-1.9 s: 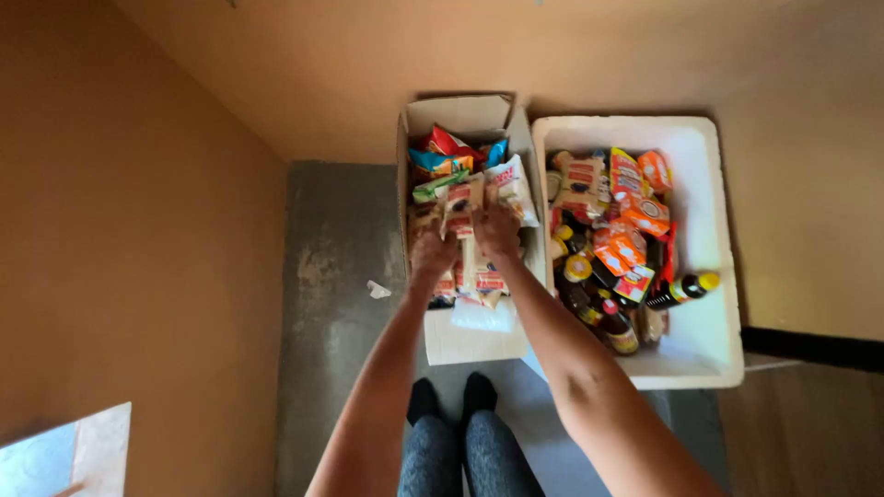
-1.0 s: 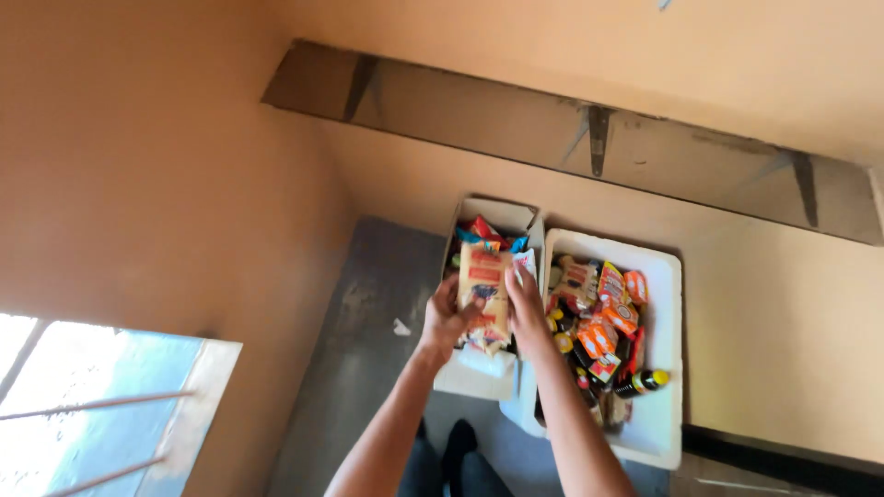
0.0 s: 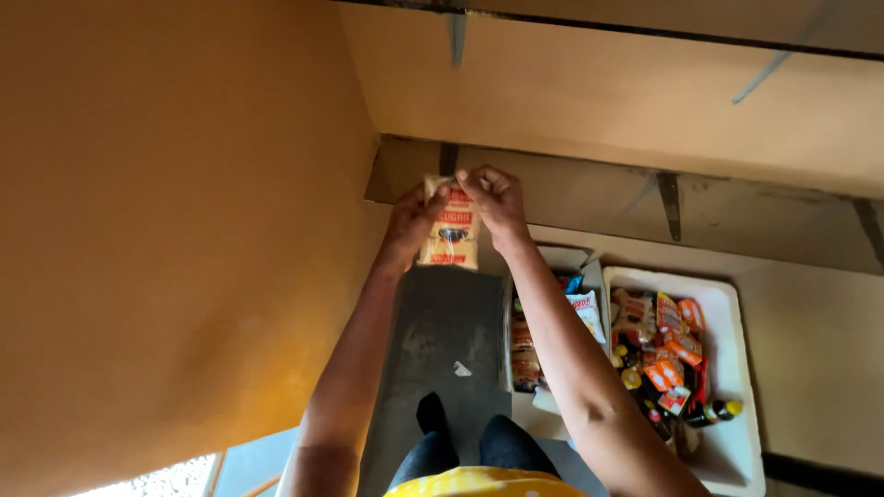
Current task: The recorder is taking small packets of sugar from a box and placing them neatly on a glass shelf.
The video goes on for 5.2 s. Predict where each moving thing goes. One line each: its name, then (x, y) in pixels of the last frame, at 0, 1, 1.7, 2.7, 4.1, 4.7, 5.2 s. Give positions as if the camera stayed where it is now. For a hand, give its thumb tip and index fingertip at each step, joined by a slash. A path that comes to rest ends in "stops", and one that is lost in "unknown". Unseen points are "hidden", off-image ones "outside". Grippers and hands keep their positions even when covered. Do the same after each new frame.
tan sugar packet with red label: (450, 224) (436, 188) (401, 162) (399, 155) (373, 160) stops
tan sugar packet with red label: hidden hidden hidden hidden (577, 344) (556, 348) (580, 347)
left hand: (448, 195)/(456, 193) (421, 191)/(401, 159) (394, 187)/(388, 159) (397, 185)/(385, 154) (557, 349)/(554, 317) (547, 367)/(538, 349) (572, 345)/(565, 343)
right hand: (460, 174)/(464, 188) (439, 181)/(445, 189) (414, 189)/(410, 160) (420, 195)/(410, 161) (610, 345)/(608, 334) (560, 367)/(569, 361) (590, 370)/(593, 345)

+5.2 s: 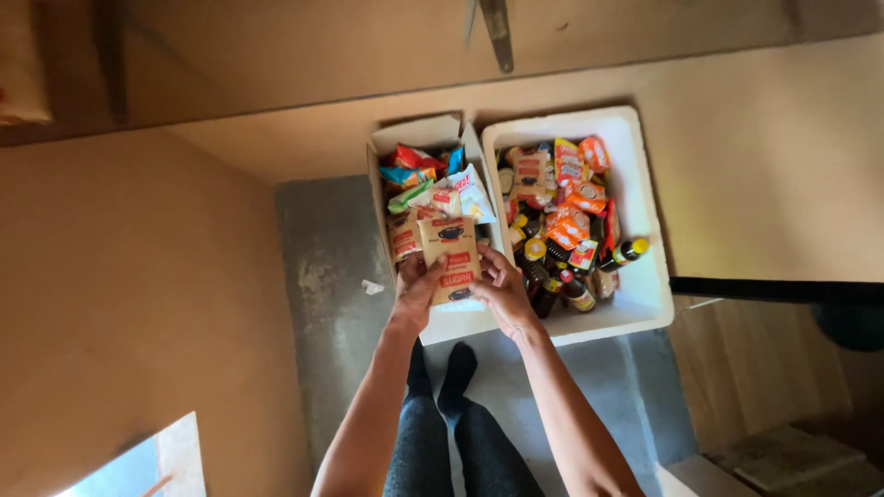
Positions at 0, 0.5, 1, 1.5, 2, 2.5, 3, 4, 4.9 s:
tan sugar packet with red label: (452, 258) (450, 278) (458, 296) (435, 273) (372, 266) (181, 212) outside outside outside
left hand: (444, 257)/(441, 253) (429, 233)/(435, 227) (423, 233)/(436, 226) (458, 283)/(442, 248) (410, 297)/(388, 237) (211, 222)/(134, 161) (12, 114)/outside (60, 135)/(4, 64) (149, 131)/(104, 59)
right hand: (468, 283)/(473, 246) (467, 224)/(465, 220) (487, 202)/(486, 211) (462, 194)/(461, 178) (422, 280)/(416, 204) (251, 201)/(225, 132) (70, 86)/(30, 32) (41, 60)/outside (189, 76)/(160, 31)

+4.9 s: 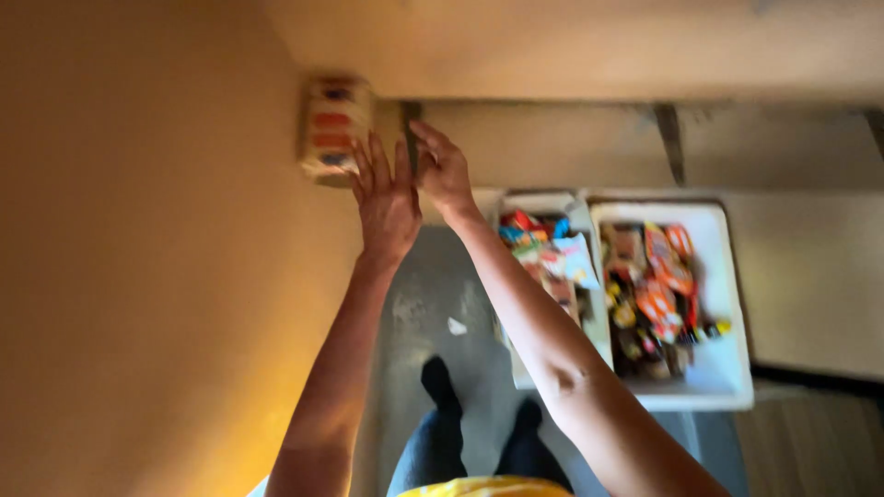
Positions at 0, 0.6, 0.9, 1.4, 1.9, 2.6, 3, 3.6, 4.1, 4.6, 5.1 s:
tan sugar packet with red label: hidden (558, 299) (558, 299) (555, 300) (569, 303) (650, 320) (666, 318) (667, 305) (654, 318) (641, 303) (666, 279)
left hand: (406, 185)/(401, 142) (549, 281)/(549, 246) (552, 311)/(548, 287) (547, 319)/(538, 314) (562, 322)/(555, 321) (637, 291)/(633, 286) (650, 278)/(651, 267) (670, 292)/(652, 259) (647, 292)/(642, 279) (608, 270)/(618, 263) (634, 304)/(612, 274)
right hand: (423, 152)/(414, 124) (586, 259)/(583, 240) (594, 293)/(591, 280) (571, 316)/(572, 312) (585, 316)/(583, 311) (687, 283)/(677, 277) (711, 270)/(697, 272) (661, 294)/(665, 277) (689, 272)/(680, 271) (669, 290)/(679, 259) (692, 290)/(652, 274)

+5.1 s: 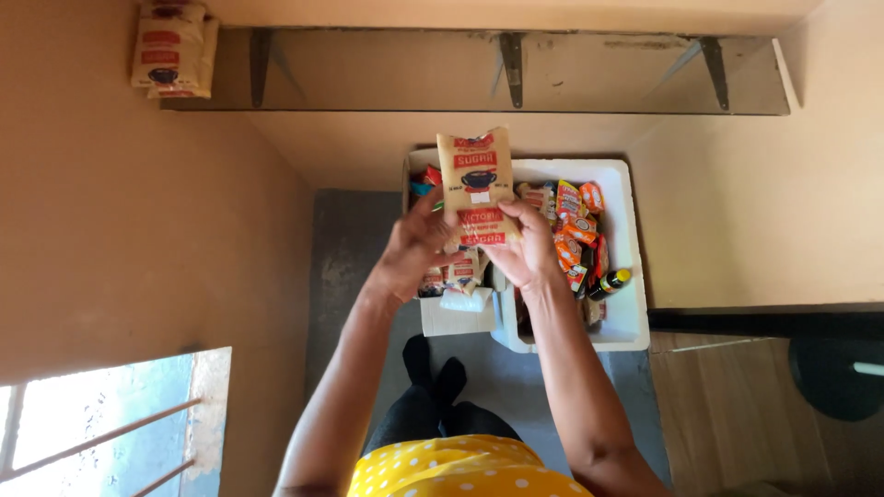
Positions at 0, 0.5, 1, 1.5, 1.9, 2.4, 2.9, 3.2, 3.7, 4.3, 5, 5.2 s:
tan sugar packet with red label: (477, 188) (452, 196) (254, 142) (23, 16) outside outside outside (206, 76) stops
left hand: (447, 212)/(443, 192) (449, 232)/(431, 182) (348, 193)/(311, 126) (189, 97)/(142, 30) (173, 68)/outside (212, 65)/(186, 22) (221, 85)/(183, 16) (339, 136)/(321, 84) (449, 248)/(444, 218) (462, 269)/(449, 261) (455, 260)/(442, 255) (466, 252)/(460, 244)
right hand: (506, 202)/(476, 190) (470, 253)/(463, 208) (378, 188)/(383, 109) (229, 100)/(201, 21) (213, 73)/outside (215, 57)/(205, 16) (280, 105)/(271, 65) (371, 129)/(371, 100) (494, 232)/(491, 221) (465, 275)/(476, 264) (475, 279)/(478, 275) (489, 262)/(491, 259)

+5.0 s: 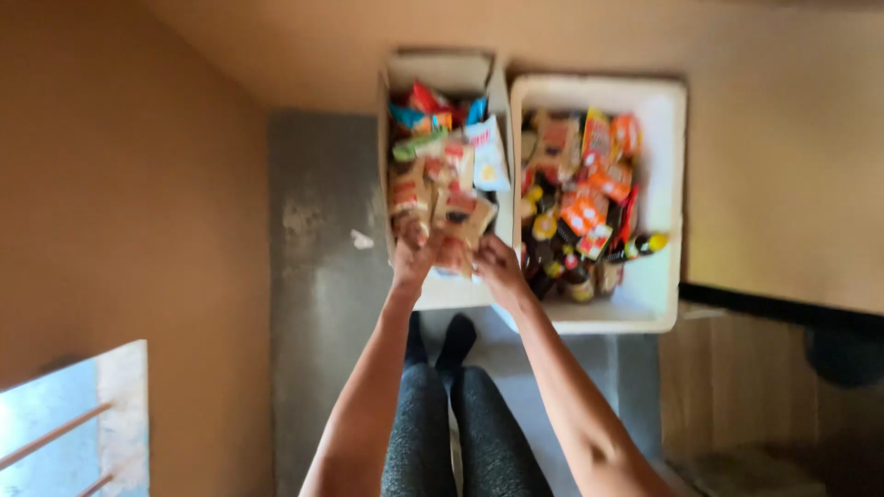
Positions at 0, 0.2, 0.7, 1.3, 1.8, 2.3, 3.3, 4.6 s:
tan sugar packet with red label: (460, 229) (469, 247) (505, 334) (542, 307) (544, 318) (569, 245) (595, 263) outside
left hand: (442, 226)/(425, 216) (459, 239)/(451, 220) (487, 235)/(483, 215) (470, 211)/(478, 197) (493, 198)/(503, 189) (484, 133)/(443, 78) (539, 223)/(523, 152) outside
right hand: (468, 255)/(474, 249) (493, 257)/(496, 250) (540, 233)/(533, 198) (551, 271)/(538, 266) (569, 311)/(559, 270) (569, 234)/(556, 176) (660, 210)/(595, 151) outside

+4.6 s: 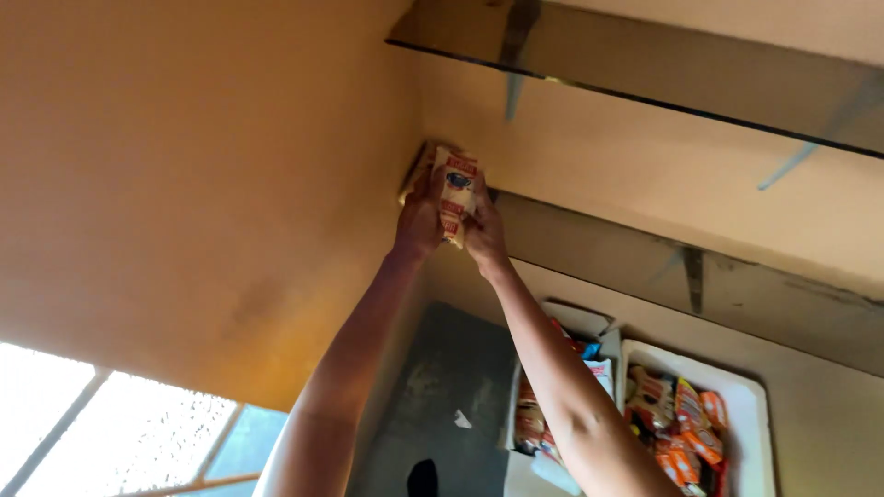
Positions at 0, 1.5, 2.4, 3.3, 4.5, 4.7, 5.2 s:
tan sugar packet with red label: (456, 193) (432, 188) (429, 180) (415, 176) hidden hidden hidden
left hand: (446, 209)/(442, 162) (436, 207)/(431, 175) (441, 227)/(437, 194) (463, 254)/(462, 207) (509, 419)/(509, 396) (505, 419)/(498, 397) (501, 436)/(502, 419)
right hand: (460, 218)/(472, 169) (446, 184)/(457, 158) (441, 181)/(446, 157) (496, 228)/(502, 206) (503, 395)/(513, 400) (507, 396)/(510, 398) (509, 413)/(509, 410)

